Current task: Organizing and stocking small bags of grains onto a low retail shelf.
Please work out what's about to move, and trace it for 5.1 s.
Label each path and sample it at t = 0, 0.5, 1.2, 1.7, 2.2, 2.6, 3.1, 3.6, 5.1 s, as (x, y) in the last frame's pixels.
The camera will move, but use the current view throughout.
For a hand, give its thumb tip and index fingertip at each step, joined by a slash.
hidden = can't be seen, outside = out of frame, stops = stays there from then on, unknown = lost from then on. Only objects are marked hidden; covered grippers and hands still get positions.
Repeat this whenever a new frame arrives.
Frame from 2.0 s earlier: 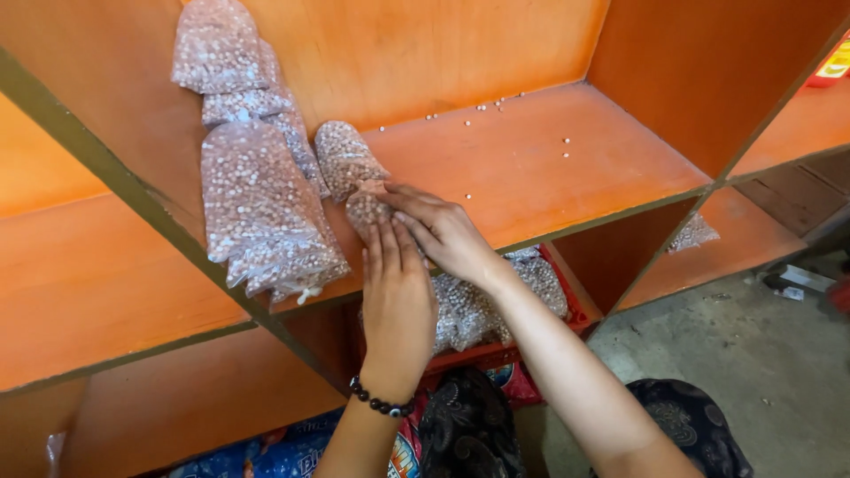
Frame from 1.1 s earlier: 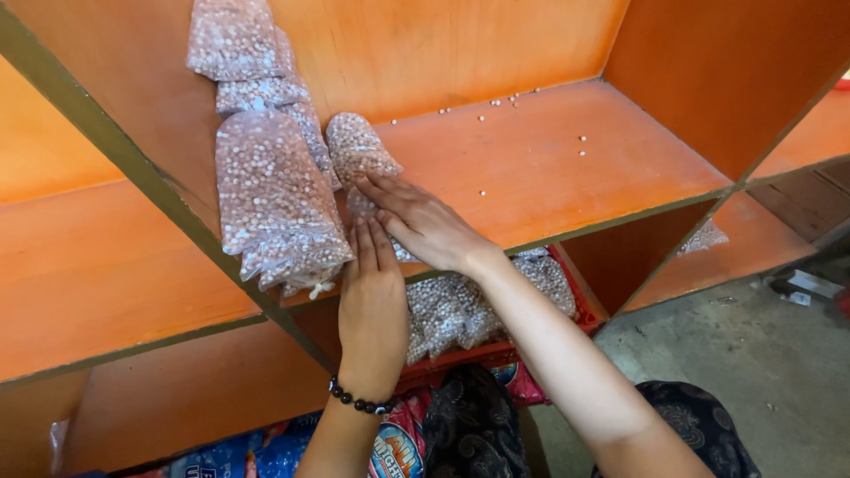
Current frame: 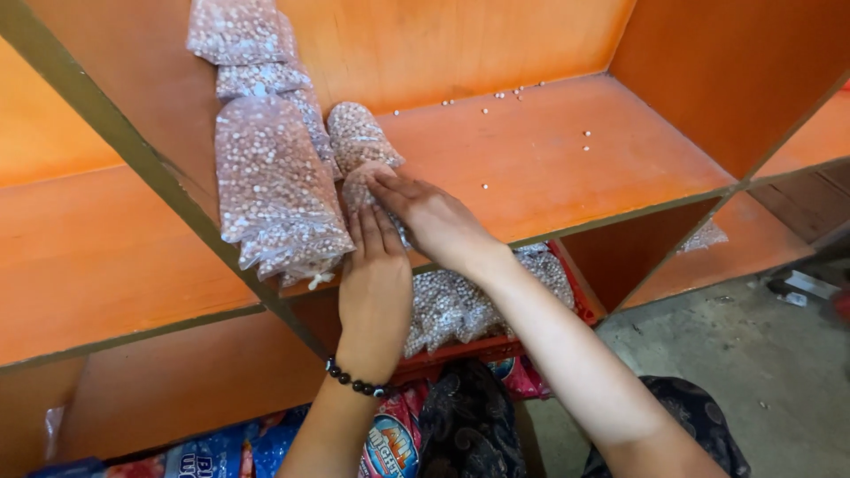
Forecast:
small clear bag of grains: (368, 195) (375, 199) (382, 232) stops
small clear bag of grains: (438, 308) (438, 308) (438, 308) (425, 297) (428, 303) (433, 317) (441, 332) (461, 335) (465, 167)
left hand: (390, 253)/(374, 210) (388, 254)/(372, 206) (434, 365)/(414, 334) (444, 334)/(413, 296) (427, 338)/(419, 294) (433, 339)/(424, 298) (439, 348)/(421, 307) (471, 348)/(456, 309) (461, 206)/(440, 178)
right hand: (405, 218)/(369, 178) (437, 246)/(407, 211) (469, 330)/(456, 303) (451, 331)/(428, 286) (450, 326)/(433, 287) (449, 335)/(438, 296) (450, 345)/(439, 312) (477, 341)/(466, 296) (478, 199)/(509, 121)

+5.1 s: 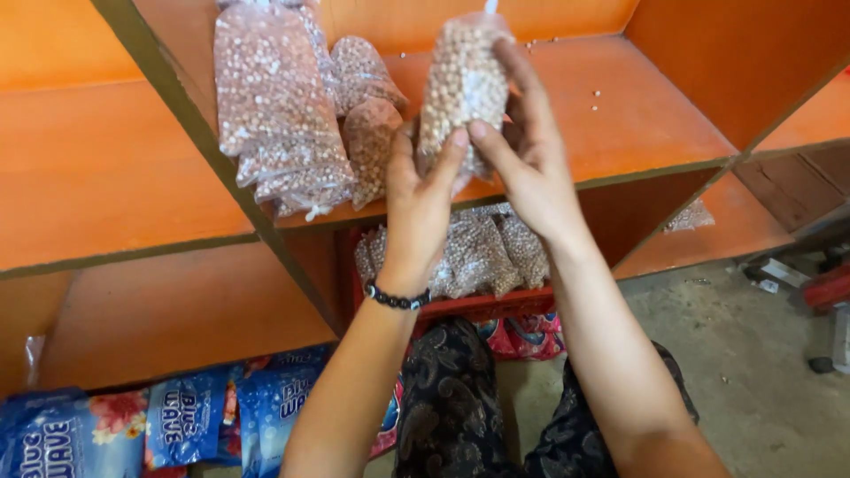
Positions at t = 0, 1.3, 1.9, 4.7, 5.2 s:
small clear bag of grains: (464, 96) (359, 64) (354, 78) (368, 80) (368, 80)
left hand: (457, 135)/(438, 111) (415, 111)/(373, 77) (415, 130)/(365, 86) (470, 388)/(471, 371) (473, 395)/(473, 376)
right hand: (474, 128)/(511, 49) (367, 66)/(356, 41) (333, 42)/(326, 32) unknown

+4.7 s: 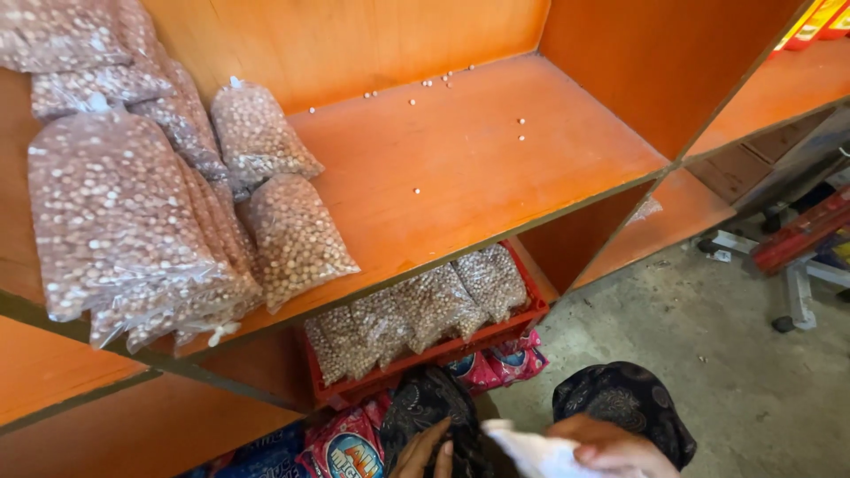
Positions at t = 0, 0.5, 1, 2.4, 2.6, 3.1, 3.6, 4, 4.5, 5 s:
left hand: (442, 440)/(442, 418) (448, 443)/(445, 420) (397, 407)/(389, 386) (372, 378)/(360, 372) (371, 390)/(351, 380) (366, 399)/(349, 392) (364, 393)/(349, 383) (385, 409)/(368, 398) (449, 353)/(426, 311) (438, 347)/(426, 308)

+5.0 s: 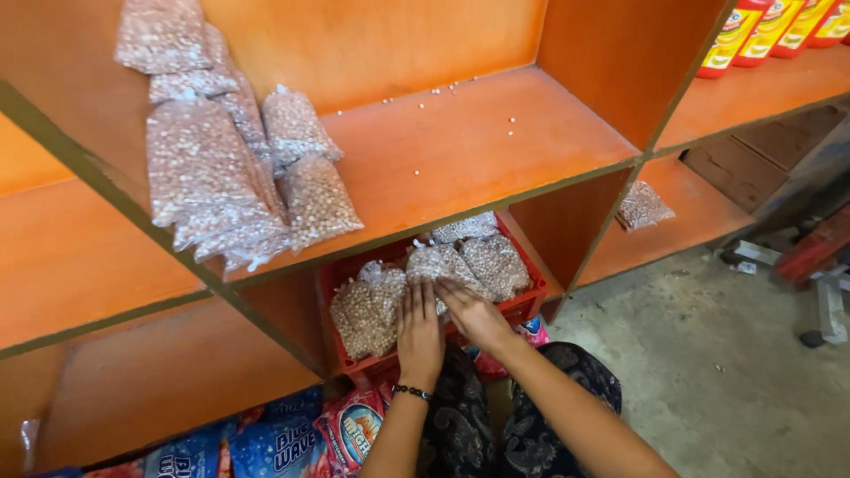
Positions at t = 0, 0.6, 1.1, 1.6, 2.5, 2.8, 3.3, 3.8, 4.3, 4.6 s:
small clear bag of grains: (438, 275) (441, 296) (438, 300) (434, 297) (439, 314) (450, 322) (458, 301) (395, 177) (380, 148) (357, 127)
left hand: (435, 317)/(425, 280) (427, 327)/(430, 291) (435, 333)/(420, 289) (441, 325)/(413, 287) (449, 339)/(423, 305) (464, 352)/(433, 315) (484, 345)/(430, 291) (422, 207)/(361, 178) (408, 177)/(356, 149) (376, 142)/(341, 121)
right hand: (452, 309)/(437, 283) (466, 323)/(441, 277) (449, 313)/(446, 272) (449, 318)/(435, 294) (441, 289)/(440, 286) (459, 295)/(452, 290) (466, 271)/(469, 250) (398, 138)/(395, 134) (375, 113)/(375, 109) (357, 109)/(353, 103)

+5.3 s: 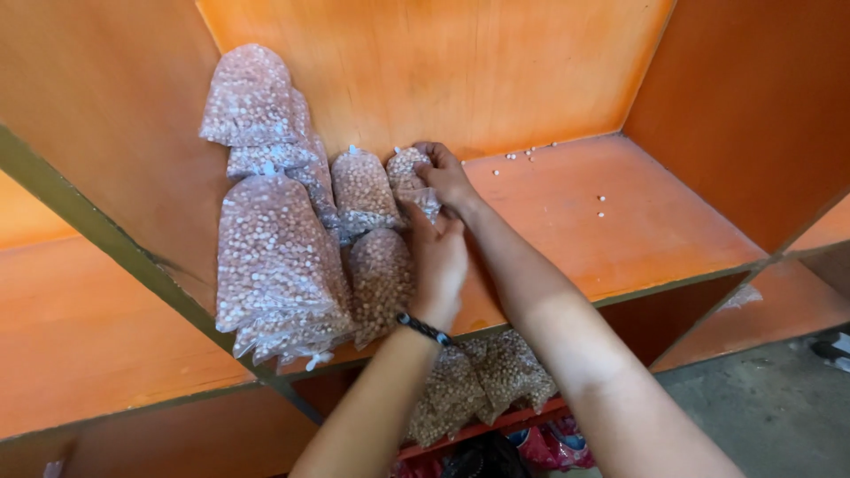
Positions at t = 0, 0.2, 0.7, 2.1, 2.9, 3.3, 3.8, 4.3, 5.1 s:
left hand: (458, 216)/(419, 194) (494, 239)/(454, 206) (450, 217)/(430, 172) (441, 230)/(438, 195) (445, 230)/(441, 195) (448, 231)/(444, 200) (455, 237)/(447, 201) (450, 232)/(443, 199) (447, 226)/(440, 203)
right hand: (416, 164)/(413, 149) (436, 154)/(424, 148) (447, 183)/(440, 168) (450, 175)/(452, 169) (457, 188)/(446, 176) (570, 199)/(559, 186) (616, 202)/(618, 198) (551, 179)/(549, 170) (432, 174)/(430, 164)

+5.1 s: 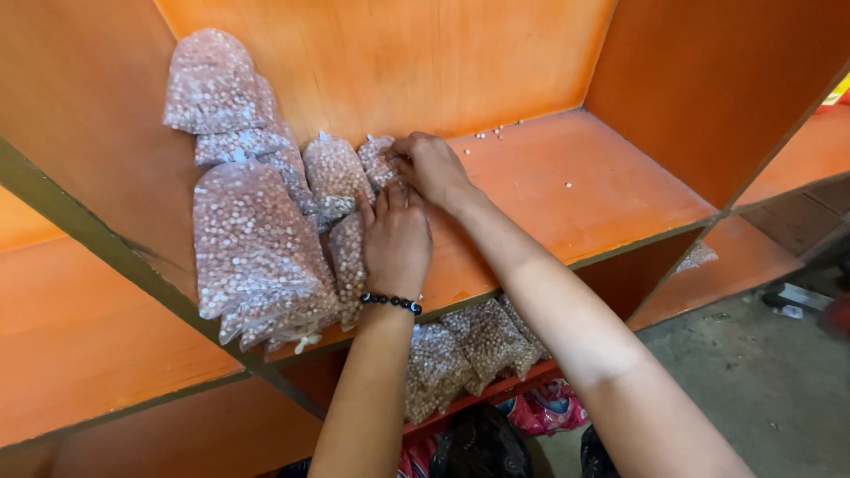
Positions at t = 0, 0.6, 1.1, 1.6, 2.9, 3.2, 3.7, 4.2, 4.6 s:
small clear bag of grains: (380, 162) (386, 166) (396, 177) stops
small clear bag of grains: (485, 340) (485, 340) (485, 340) (488, 335) (514, 382) (529, 398) (475, 331) (382, 254) (375, 241)
left hand: (417, 213)/(408, 191) (423, 206)/(414, 187) (492, 297)/(491, 269) (500, 398)/(493, 368) (510, 421)/(505, 366) (527, 441)/(525, 380) (472, 400)/(479, 327) (386, 302)/(376, 244) (365, 266)/(357, 207)
right hand: (398, 162)/(395, 152) (483, 255)/(479, 243) (510, 365)/(502, 345) (511, 375)/(492, 345) (544, 407)/(519, 364) (554, 422)/(538, 375) (504, 357)/(489, 312) (415, 288)/(395, 240) (398, 268)/(379, 214)

